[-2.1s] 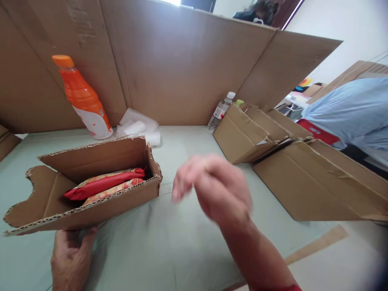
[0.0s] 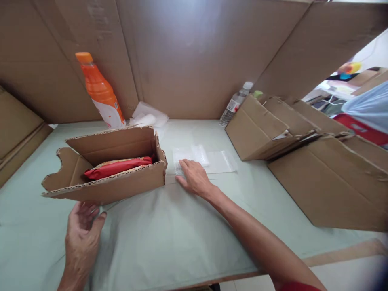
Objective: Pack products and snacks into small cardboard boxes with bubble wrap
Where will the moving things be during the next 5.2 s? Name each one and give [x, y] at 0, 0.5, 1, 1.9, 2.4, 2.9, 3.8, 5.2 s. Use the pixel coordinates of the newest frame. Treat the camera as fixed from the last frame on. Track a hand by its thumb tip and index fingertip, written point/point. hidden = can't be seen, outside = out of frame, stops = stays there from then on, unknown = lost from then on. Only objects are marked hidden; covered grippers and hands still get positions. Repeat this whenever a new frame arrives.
bubble wrap sheets: [200, 160] [189, 199] [189, 199] [200, 224] [192, 214] [193, 214] [195, 194] [189, 203]
left hand: [106, 211]/[86, 197] [117, 250]/[109, 229] [169, 242]/[180, 232] [181, 235]/[173, 205] [177, 239]/[180, 220] [180, 233]/[184, 226] [180, 221]/[179, 229] [180, 219]/[184, 203]
right hand: [180, 175]/[179, 168] [203, 228]/[197, 220] [198, 198]/[191, 189] [222, 188]/[219, 186] [214, 221]/[202, 215] [212, 251]/[198, 239] [213, 219]/[205, 215] [205, 239]/[195, 230]

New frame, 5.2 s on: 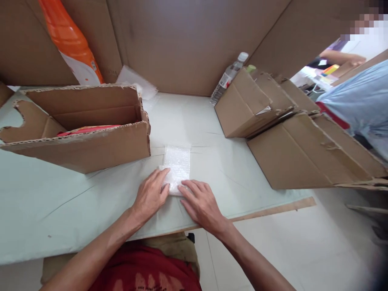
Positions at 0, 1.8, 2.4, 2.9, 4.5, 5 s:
cardboard box with red and orange snack packs: [82, 131] [82, 131] [82, 131] [82, 131] [238, 170] [270, 168]
bubble wrap sheets: [176, 170] [162, 183] [140, 146] [121, 115] [221, 140] hidden
left hand: [166, 183]/[170, 170] [150, 199]/[150, 170] [127, 175]/[124, 155] [120, 174]/[122, 159] [200, 197]/[201, 175] [243, 200]/[247, 178]
right hand: [187, 197]/[179, 190] [162, 189]/[162, 179] unknown

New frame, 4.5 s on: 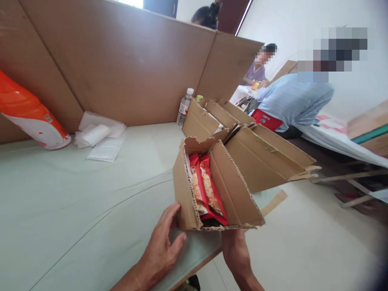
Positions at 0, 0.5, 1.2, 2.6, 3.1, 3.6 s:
cardboard box with red and orange snack packs: [212, 186] [244, 173] [237, 165] stops
cardboard box with red and white snack packs: hidden hidden hidden outside outside [75, 217]
left hand: [183, 232]/[180, 205] [225, 217]/[222, 192] [222, 230]/[223, 207] outside outside outside
right hand: [240, 229]/[219, 206] [254, 200]/[250, 192] [244, 217]/[240, 210] [83, 255]/[56, 251] unknown

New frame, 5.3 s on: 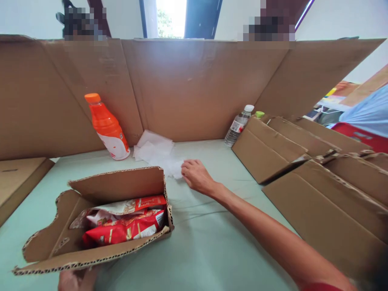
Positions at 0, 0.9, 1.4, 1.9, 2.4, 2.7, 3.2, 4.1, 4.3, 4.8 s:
cardboard box with red and white snack packs: hidden [110, 218] [113, 217] [98, 222] stops
bubble wrap sheets: [174, 168] [196, 199] [192, 212] [199, 225] [193, 220] [194, 229] outside outside outside [193, 263]
right hand: [183, 179]/[182, 180] [201, 186]/[200, 184] [197, 218]/[191, 210] [165, 237]/[156, 217] [203, 210]/[203, 208] [209, 221]/[202, 218] [214, 236]/[203, 221] [193, 287]/[194, 290] outside outside

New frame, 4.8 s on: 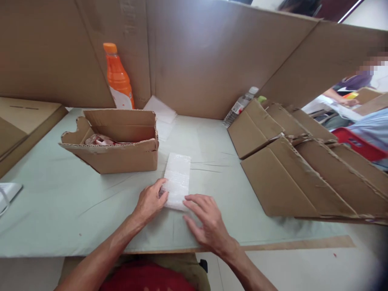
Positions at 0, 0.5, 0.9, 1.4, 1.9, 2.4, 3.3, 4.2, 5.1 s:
cardboard box with red and white snack packs: [115, 143] [115, 143] [115, 143] [115, 143] [115, 143] [115, 143] [115, 143] [115, 143] [184, 158]
bubble wrap sheets: [177, 183] [175, 191] [174, 190] [172, 194] [165, 208] [166, 206] [132, 135] [129, 133] [194, 158]
left hand: [165, 192]/[167, 183] [163, 211]/[171, 195] [163, 210]/[170, 196] [160, 199]/[158, 184] [162, 211]/[154, 186] [164, 218]/[162, 191] [142, 178]/[148, 172] [132, 178]/[138, 174] [153, 169]/[145, 157]
right hand: [188, 212]/[183, 201] [185, 213]/[178, 206] [181, 210]/[174, 204] [180, 210]/[173, 200] [175, 217]/[174, 197] [168, 204]/[170, 209] [135, 132]/[139, 133] [137, 129]/[128, 132] [205, 195]/[221, 164]

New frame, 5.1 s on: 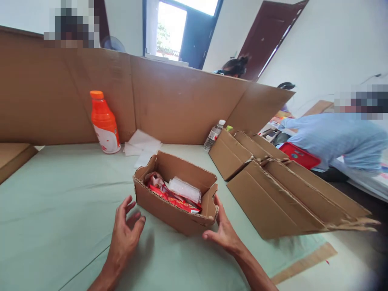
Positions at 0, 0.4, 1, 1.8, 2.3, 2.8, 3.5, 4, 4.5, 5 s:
cardboard box with red and white snack packs: [176, 194] [185, 175] [219, 157] stops
cardboard box with white and blue snack bags: outside outside outside outside outside [2, 188] [143, 200] [101, 187] [103, 188] [103, 183]
bubble wrap sheets: [144, 142] [144, 142] [144, 142] [144, 142] [144, 142] [144, 142] [144, 142] [144, 142] [146, 139] [166, 184]
left hand: [143, 211]/[132, 196] [178, 203]/[168, 184] [213, 179]/[202, 159] [180, 271]/[183, 256] outside outside/[8, 180] [101, 226]/[95, 199] [89, 215]/[72, 209] [89, 216]/[72, 212] [85, 222]/[63, 208]
right hand: [202, 233]/[210, 192] [194, 207]/[214, 179] [212, 193]/[216, 181] [204, 194]/[201, 185] unknown

